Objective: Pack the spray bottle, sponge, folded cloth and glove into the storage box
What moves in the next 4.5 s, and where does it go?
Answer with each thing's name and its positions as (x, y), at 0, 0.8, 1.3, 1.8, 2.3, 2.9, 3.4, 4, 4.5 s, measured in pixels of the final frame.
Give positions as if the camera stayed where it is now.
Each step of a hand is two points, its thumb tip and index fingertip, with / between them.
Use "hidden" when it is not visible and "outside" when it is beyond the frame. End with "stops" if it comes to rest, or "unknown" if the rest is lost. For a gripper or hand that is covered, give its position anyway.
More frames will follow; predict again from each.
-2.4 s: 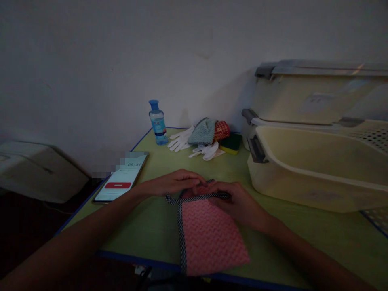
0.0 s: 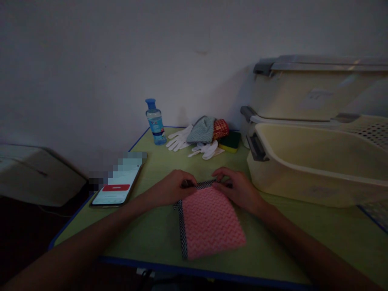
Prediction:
pink cloth with checkered trim: (210, 221) (207, 218) (205, 218) (205, 218) (213, 212) (207, 207) (205, 207) (204, 213) (204, 205)
left hand: (195, 189)/(198, 194) (191, 184)/(192, 185) (192, 184)/(191, 185) (194, 185)/(193, 186) (198, 186)/(196, 179) (196, 177)/(199, 173) (196, 176)/(198, 174) (194, 184)/(194, 185) (193, 176)/(194, 179)
right hand: (214, 184)/(211, 178) (211, 182)/(211, 182) (212, 185)/(213, 186) (214, 185)/(214, 186) (220, 177)/(223, 182) (218, 177)/(213, 174) (219, 178)/(215, 180) (218, 186)/(218, 187) (220, 180)/(222, 181)

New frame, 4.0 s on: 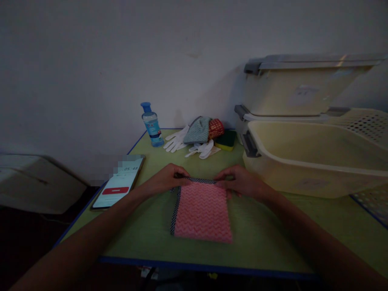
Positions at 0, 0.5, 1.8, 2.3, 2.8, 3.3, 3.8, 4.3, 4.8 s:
pink cloth with checkered trim: (202, 210) (201, 203) (203, 175) (200, 194) (203, 197) (198, 198) (200, 198) (197, 187) (197, 183)
left hand: (191, 183)/(192, 184) (190, 175)/(191, 178) (189, 191)/(192, 195) (199, 202)/(190, 205) (207, 213)/(214, 196) (209, 216)/(217, 191) (204, 220)/(210, 180) (203, 205)/(206, 173) (199, 192)/(202, 171)
right hand: (215, 183)/(214, 185) (216, 177)/(218, 178) (222, 195)/(220, 198) (219, 223)/(218, 224) (215, 182)/(216, 190) (194, 205)/(193, 176) (202, 210)/(200, 174) (209, 199)/(199, 187) (215, 194)/(213, 199)

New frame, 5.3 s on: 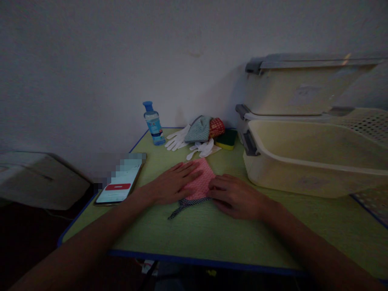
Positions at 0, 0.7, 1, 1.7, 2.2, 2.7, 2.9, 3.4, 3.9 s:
pink cloth with checkered trim: (196, 181) (199, 175) (199, 175) (199, 175) (199, 175) (201, 174) (202, 175) (202, 173) (201, 172)
left hand: (193, 191)/(203, 172) (201, 190)/(205, 196) (203, 189)/(205, 194) (202, 192)/(203, 190) (200, 185)/(202, 186) (200, 179)/(198, 181) (199, 178)/(197, 179) (198, 173)/(196, 174) (195, 168)/(193, 170)
right hand: (214, 199)/(210, 199) (214, 191)/(212, 189) (207, 196)/(206, 194) (212, 189)/(211, 189) (208, 187)/(208, 191) (202, 197)/(203, 202) (203, 197)/(201, 201) (206, 193)/(204, 197) (201, 195)/(193, 191)

